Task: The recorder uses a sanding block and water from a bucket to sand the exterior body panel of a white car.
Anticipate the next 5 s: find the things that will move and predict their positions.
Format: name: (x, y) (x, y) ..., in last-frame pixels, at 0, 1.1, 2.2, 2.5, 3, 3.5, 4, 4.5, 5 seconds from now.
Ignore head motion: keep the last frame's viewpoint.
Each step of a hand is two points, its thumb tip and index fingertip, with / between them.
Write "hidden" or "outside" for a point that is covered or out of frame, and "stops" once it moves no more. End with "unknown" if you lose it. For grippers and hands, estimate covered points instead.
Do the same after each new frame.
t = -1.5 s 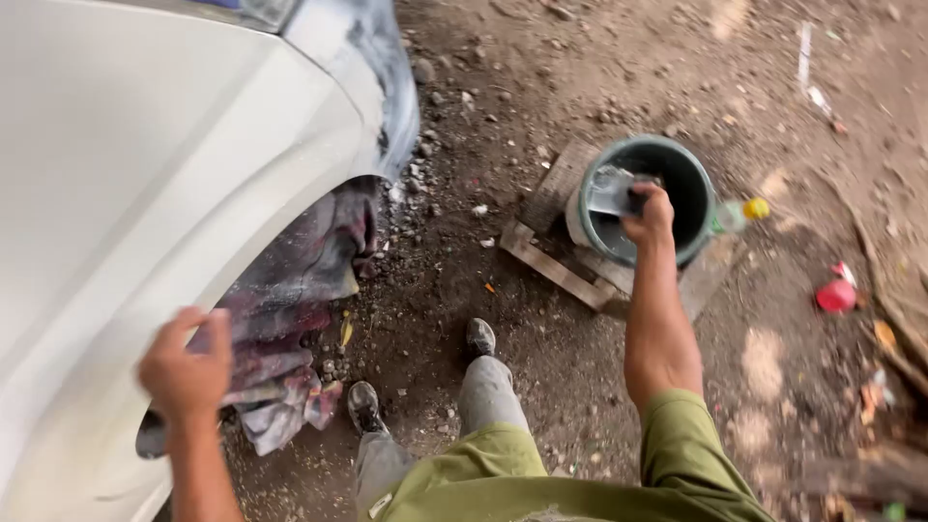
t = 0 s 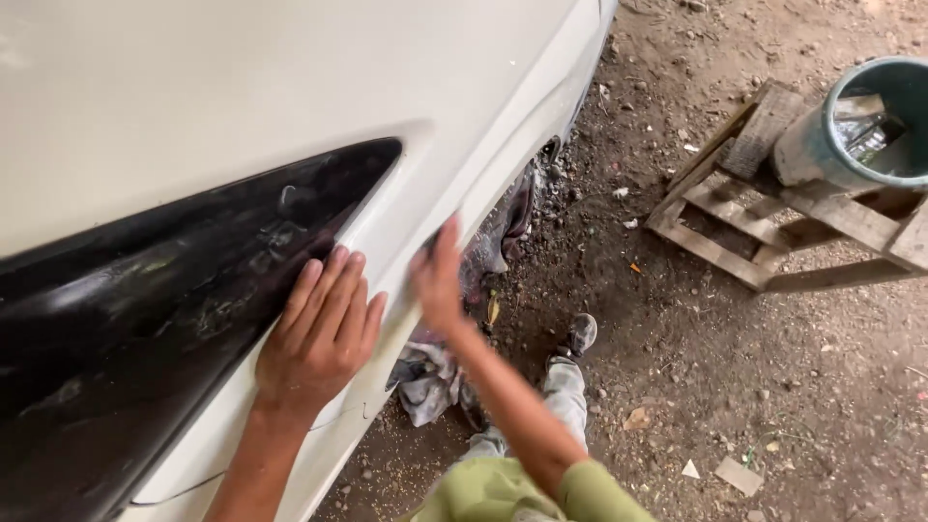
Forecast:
dark gray sandpaper-wrapped sanding block: (432, 249) (515, 152) (559, 101) (500, 146) (550, 98) (565, 76) (516, 115) (538, 97) (584, 131)
left hand: (379, 298)/(359, 271) (409, 289)/(388, 266) (401, 273)/(369, 250) (440, 229)/(402, 208) (428, 249)/(391, 225) (430, 246)/(391, 225) (428, 243)/(392, 219) (431, 243)/(391, 219) (425, 232)/(390, 214)
right hand: (417, 249)/(455, 208) (508, 154)/(529, 133) (543, 104)/(565, 102) (486, 159)/(521, 129) (539, 101)/(564, 94) (558, 76)/(571, 87) (505, 121)/(534, 111) (519, 101)/(548, 95) (586, 137)/(593, 130)

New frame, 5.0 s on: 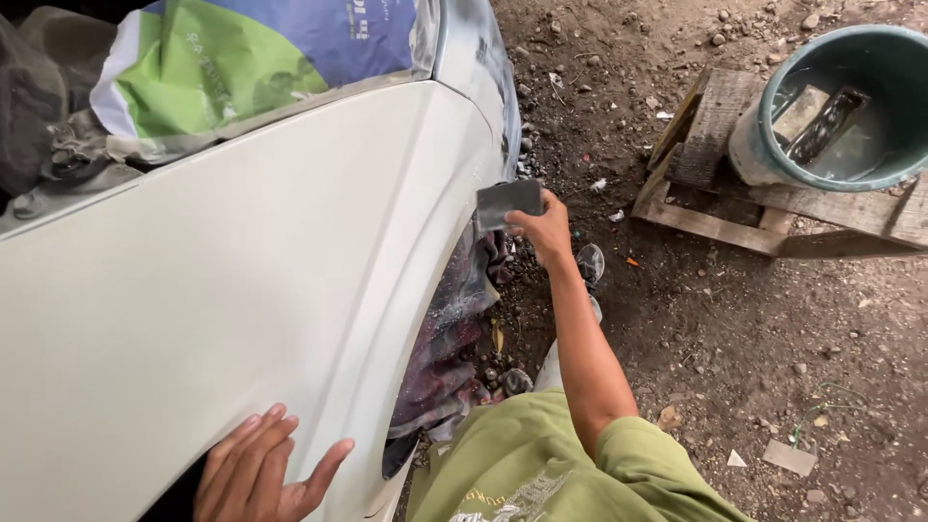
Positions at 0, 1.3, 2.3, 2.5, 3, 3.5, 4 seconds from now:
dark gray sandpaper-wrapped sanding block: (508, 203) (457, 181) (468, 192) (434, 248) (453, 228) (481, 185) (448, 220)
left hand: (337, 440)/(293, 440) (332, 442)/(289, 448) (410, 284)/(417, 251) (422, 264)/(422, 234) (420, 254)/(419, 232) stops
right hand: (510, 211)/(517, 198) (459, 213)/(472, 159) (473, 216)/(480, 166) (453, 260)/(456, 214) (461, 251)/(463, 201) (468, 202)/(491, 160) (457, 230)/(469, 180)

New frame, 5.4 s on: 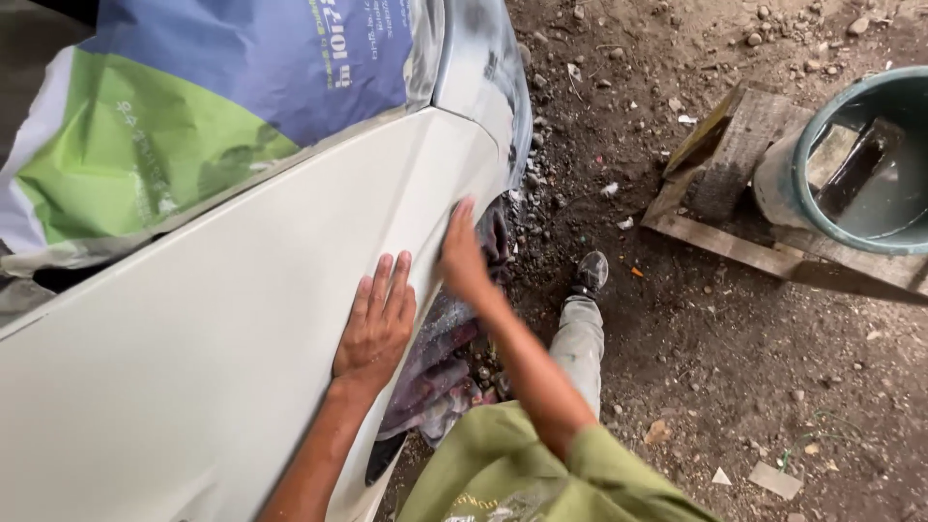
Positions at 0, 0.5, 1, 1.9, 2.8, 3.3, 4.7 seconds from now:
dark gray sandpaper-wrapped sanding block: (451, 228) (474, 176) (445, 210) (468, 174) (466, 162) (461, 188) (449, 200)
right hand: (455, 256)/(464, 197) (466, 196)/(492, 150) (452, 224)/(463, 183) (468, 206)/(489, 138) (466, 197)/(483, 134) (463, 212)/(477, 158) (458, 223)/(471, 161)

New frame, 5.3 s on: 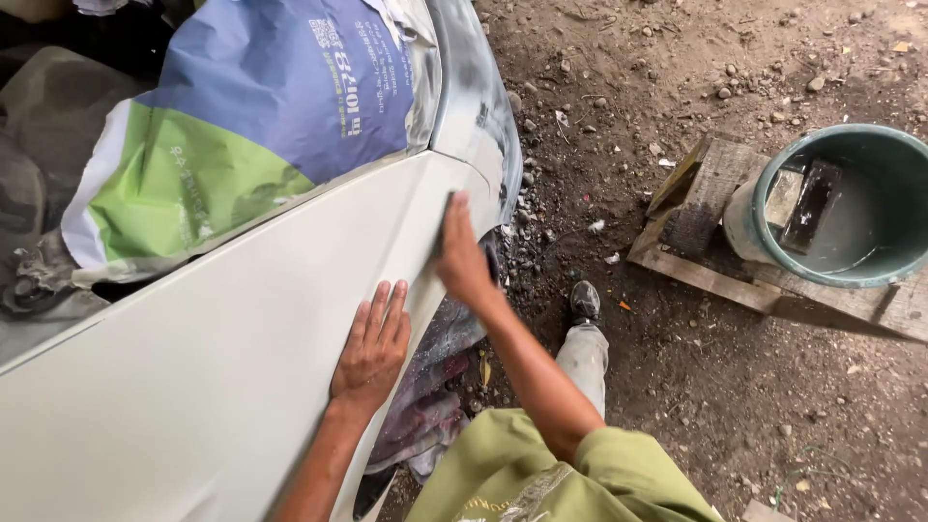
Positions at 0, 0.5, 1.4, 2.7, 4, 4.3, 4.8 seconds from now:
dark gray sandpaper-wrapped sanding block: (448, 220) (458, 200) (450, 214) (825, 219) (453, 195) stops
left hand: (397, 329)/(396, 313) (395, 334)/(396, 315) (398, 333)/(399, 318) (477, 270)/(477, 223) (403, 332)/(398, 314) stops
right hand: (454, 248)/(465, 190) (458, 234)/(469, 178) (458, 232)/(467, 175) (841, 218)/(841, 216) (449, 205)/(448, 170) (445, 203)/(445, 168) (457, 207)/(450, 169)

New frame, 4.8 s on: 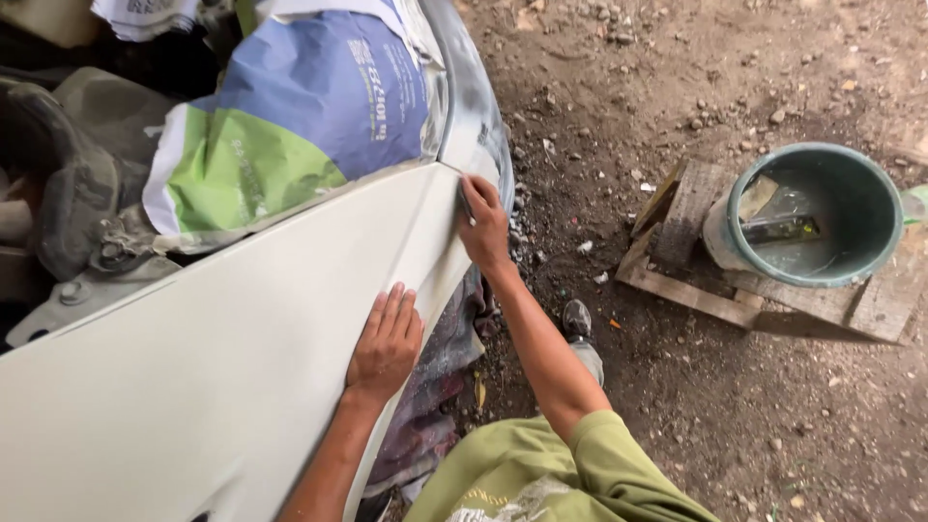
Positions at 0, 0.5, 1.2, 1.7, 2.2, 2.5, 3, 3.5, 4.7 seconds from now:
dark gray sandpaper-wrapped sanding block: (468, 202) (446, 194) (455, 200) (464, 205) (454, 200) (457, 204) (448, 226) (451, 210) (435, 257)
right hand: (467, 215)/(461, 178) (455, 206)/(449, 170) (460, 206)/(456, 175) (460, 227)/(460, 188) (454, 209)/(452, 170) (460, 214)/(458, 172) (455, 242)/(456, 193) (451, 221)/(457, 175) (446, 263)/(457, 222)

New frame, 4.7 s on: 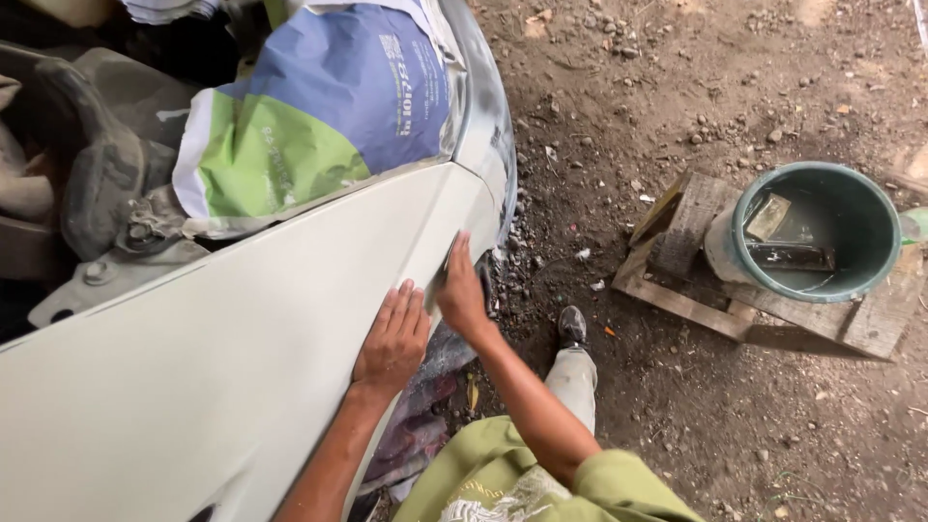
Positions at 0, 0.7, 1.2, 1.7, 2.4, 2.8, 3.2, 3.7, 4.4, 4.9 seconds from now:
dark gray sandpaper-wrapped sanding block: (450, 260) (459, 255) (495, 224) (769, 268) (525, 217) (472, 212) (468, 219) (483, 218) (508, 230) (473, 226)
left hand: (424, 325)/(420, 313) (425, 324)/(417, 309) (429, 322)/(419, 303) (435, 322)/(423, 307) (320, 385)/(295, 379) (314, 375)/(297, 364) (312, 376)/(295, 364) (314, 375)/(300, 377) (307, 370)/(294, 374) (309, 375)/(291, 379)
right hand: (460, 267)/(473, 226) (461, 276)/(475, 229) (503, 239)/(497, 207) (790, 266)/(803, 255) (519, 214)/(514, 197) (462, 219)/(480, 205) (476, 210)/(468, 216) (481, 212)/(480, 212) (507, 233)/(509, 217) (466, 240)/(483, 210)

